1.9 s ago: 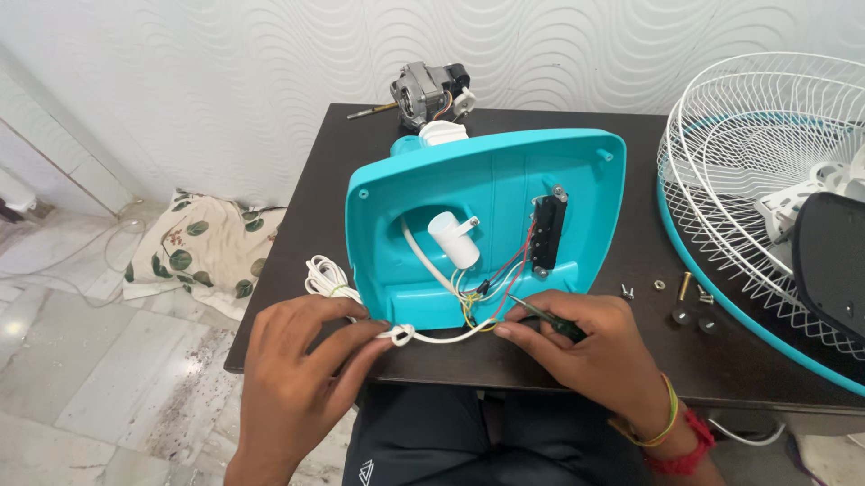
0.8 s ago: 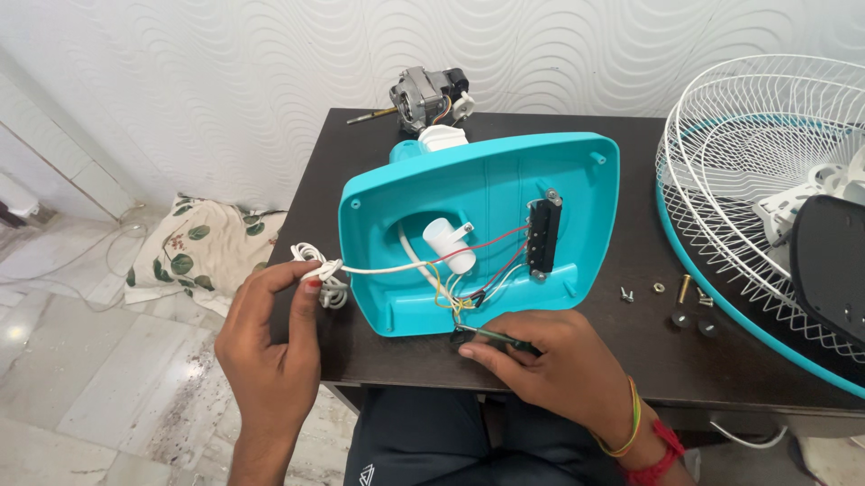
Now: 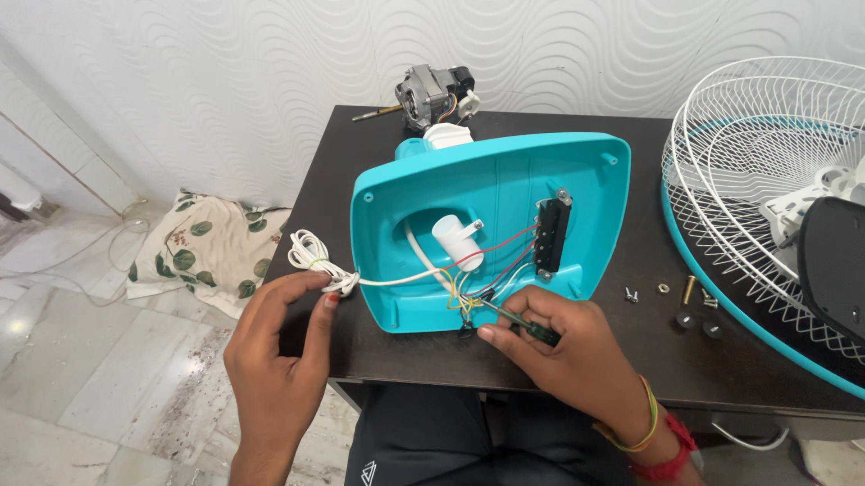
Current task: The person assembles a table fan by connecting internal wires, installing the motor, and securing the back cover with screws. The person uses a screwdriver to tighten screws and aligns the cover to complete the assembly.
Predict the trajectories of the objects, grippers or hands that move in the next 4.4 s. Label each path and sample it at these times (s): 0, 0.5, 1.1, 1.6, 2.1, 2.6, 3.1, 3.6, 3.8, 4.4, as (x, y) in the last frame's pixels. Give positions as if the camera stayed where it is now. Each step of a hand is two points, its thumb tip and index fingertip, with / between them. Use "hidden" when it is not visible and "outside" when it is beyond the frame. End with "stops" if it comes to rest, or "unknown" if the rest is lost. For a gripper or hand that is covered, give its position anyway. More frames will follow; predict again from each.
green-handled screwdriver: (523, 324) (518, 327) (520, 350) (526, 341) (526, 347) (542, 330) (560, 322) (566, 314) (564, 314) (549, 340)
left hand: (328, 297)/(320, 280) (346, 322)/(323, 304) (465, 352)/(452, 310) (438, 335)/(443, 326) (435, 336)/(440, 320) (449, 339)/(444, 325) (455, 345)/(450, 326) (437, 341)/(439, 327) (434, 347)/(425, 323) (458, 359)/(456, 336)
right hand: (486, 335)/(504, 331) (483, 346)/(483, 334) (493, 369)/(474, 340) (492, 358)/(479, 282) (488, 359)/(475, 318) (501, 341)/(499, 323) (515, 332)/(509, 311) (521, 322)/(519, 301) (521, 321)/(518, 307) (506, 356)/(505, 334)

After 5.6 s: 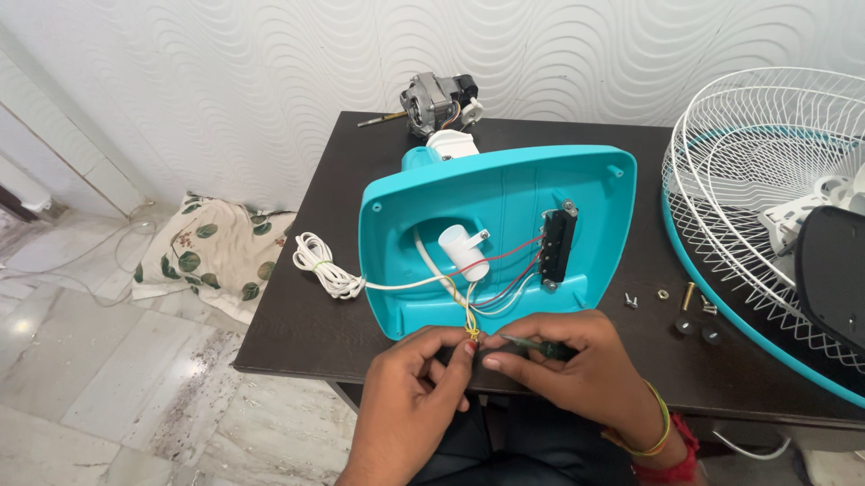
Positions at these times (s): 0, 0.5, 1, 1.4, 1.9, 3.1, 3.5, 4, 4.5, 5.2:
teal fan base with wiring: (496, 243) (496, 243) (496, 243) (496, 243) (496, 243) (496, 243) (496, 243) (496, 243) (489, 238) (515, 236)
green-handled screwdriver: (537, 346) (533, 337) (536, 336) (535, 335) (534, 334) (539, 332) (572, 319) (602, 284) (628, 268) (665, 272)
left hand: (472, 351)/(477, 343) (472, 353)/(479, 340) (451, 324)/(431, 334) (484, 293)/(439, 226) (480, 286)/(444, 232) (470, 298)/(445, 242) (472, 293)/(465, 261) (421, 278)/(406, 274) (371, 260)/(348, 224) (393, 264)/(379, 226)
right hand: (498, 366)/(493, 344) (494, 358)/(493, 340) (495, 349)/(495, 341) (497, 348)/(497, 341) (498, 347)/(495, 340) (507, 342)/(501, 337) (537, 315)/(557, 329) (567, 279)/(571, 279) (591, 262)/(589, 244) (621, 261)/(622, 235)

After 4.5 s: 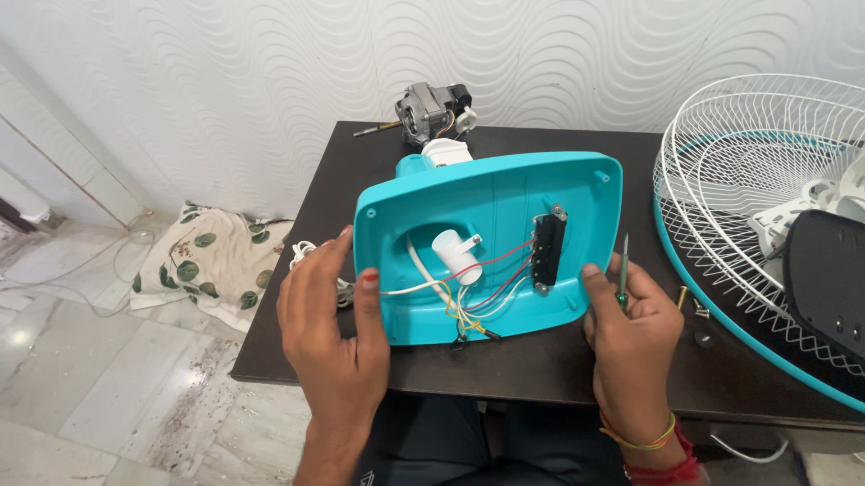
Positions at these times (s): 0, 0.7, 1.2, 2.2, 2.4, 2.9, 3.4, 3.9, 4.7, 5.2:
teal fan base with wiring: (487, 248) (512, 246) (515, 248) (509, 248) stops
green-handled screwdriver: (623, 275) (658, 280) (663, 283) (640, 277) stops
bundled white power cord: (309, 263) (309, 263) (309, 263) (321, 275) (334, 285) (340, 291) stops
left hand: (371, 271)/(347, 236) (392, 274)/(378, 237) (410, 288)/(375, 243) (376, 297)/(369, 272) (382, 295)/(359, 275) (388, 305)/(358, 288) (567, 255)/(542, 238) (550, 244)/(542, 245) (545, 246)/(542, 238) (560, 240)/(553, 237)
right hand: (586, 270)/(584, 252) (616, 269)/(617, 243) (620, 274)/(629, 257) (610, 268)/(606, 254) (607, 268)/(604, 253) (607, 269)/(608, 252) stops

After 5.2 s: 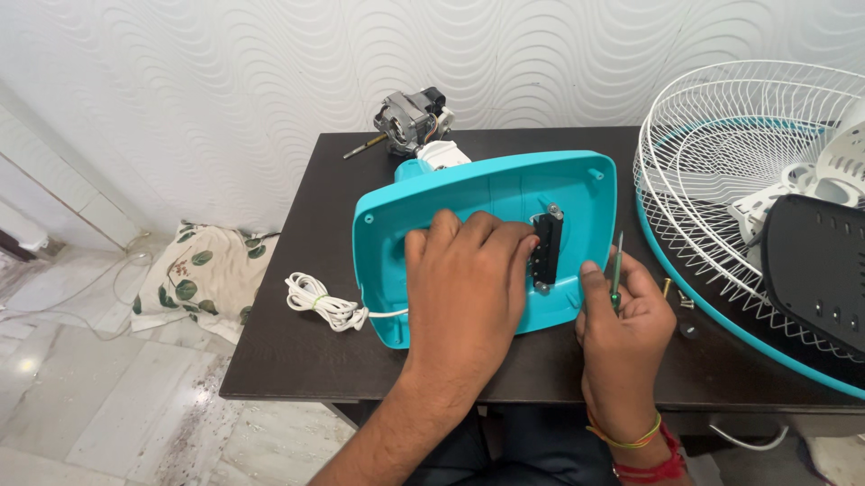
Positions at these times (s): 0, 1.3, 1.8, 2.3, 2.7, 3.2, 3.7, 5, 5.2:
left hand: (531, 241)/(525, 238) (533, 237)/(527, 232) (534, 236)/(528, 231) (534, 234)/(525, 230) (522, 232)/(518, 234) (528, 242)/(522, 237) (524, 244)/(524, 235) (522, 223)/(524, 197) (523, 230)/(522, 192)

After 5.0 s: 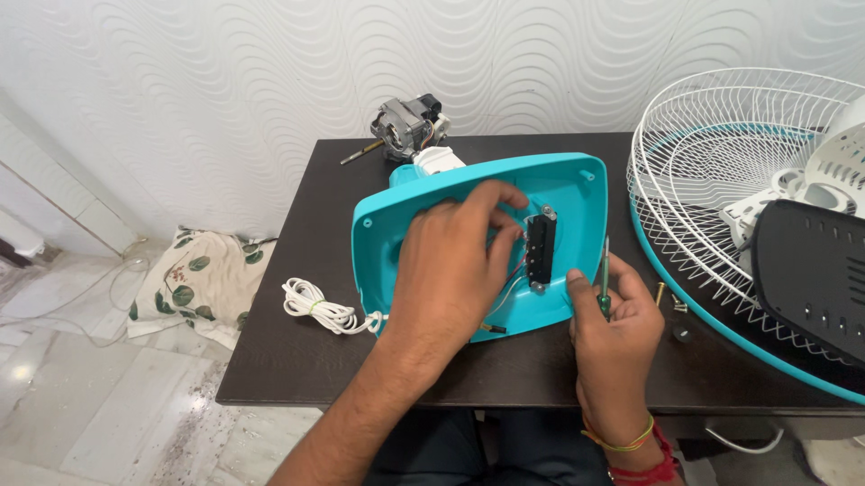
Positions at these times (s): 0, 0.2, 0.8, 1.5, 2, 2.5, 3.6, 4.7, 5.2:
green-handled screwdriver: (604, 279) (605, 280) (605, 281) (606, 284) (604, 286) (597, 285) (597, 286) (595, 290) (578, 291)
left hand: (516, 228)/(518, 203) (517, 235)/(516, 198) (531, 244)/(529, 213) (525, 243)/(523, 232) (525, 248)/(518, 242) (524, 252)/(526, 236) (523, 253)/(520, 236) (381, 281)/(364, 232) (369, 303)/(353, 252)
right hand: (570, 276)/(581, 253) (571, 275)/(582, 250) (570, 277)/(582, 253) (572, 277)/(584, 253) (574, 280)/(601, 260) (567, 281)/(596, 258) (567, 281)/(596, 257) (561, 283)/(605, 258) (546, 283)/(555, 271)

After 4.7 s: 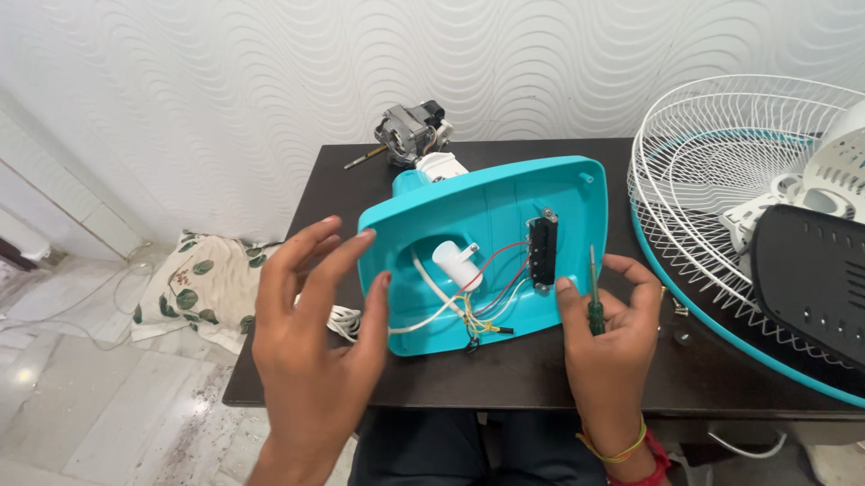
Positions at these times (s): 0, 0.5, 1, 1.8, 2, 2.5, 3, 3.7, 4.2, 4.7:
teal fan base with wiring: (484, 255) (485, 255) (504, 269) (509, 273) (512, 268) (519, 261) (518, 256) stops
green-handled screwdriver: (595, 293) (578, 293) (585, 296) (587, 301) (588, 297) (591, 294) (596, 295) (531, 355) (507, 343) (504, 356)
bundled white power cord: (342, 321) (342, 321) (342, 321) (342, 321) (342, 321) (342, 321) (342, 321) (342, 321) (245, 337) (251, 330)
grey metal fan motor: (412, 134) (412, 134) (412, 134) (403, 135) (404, 133) (383, 141) (354, 164) (329, 170) stops
left hand: (384, 285)/(367, 236) (372, 307)/(356, 255) (390, 314)/(369, 262) (415, 136)/(380, 103) (417, 133)/(379, 102) (413, 146)/(363, 131) (392, 157)/(318, 127) (363, 334)/(355, 310) (357, 336)/(356, 328) (356, 317)/(355, 296)
right hand: (561, 286)/(604, 261) (546, 286)/(555, 274) (548, 290)/(566, 284) (540, 299)/(560, 288) (540, 292)/(561, 287) (545, 288)/(568, 287) (551, 287)/(586, 260) (489, 359)/(505, 337) (472, 338)/(488, 329) (467, 356)/(490, 362)

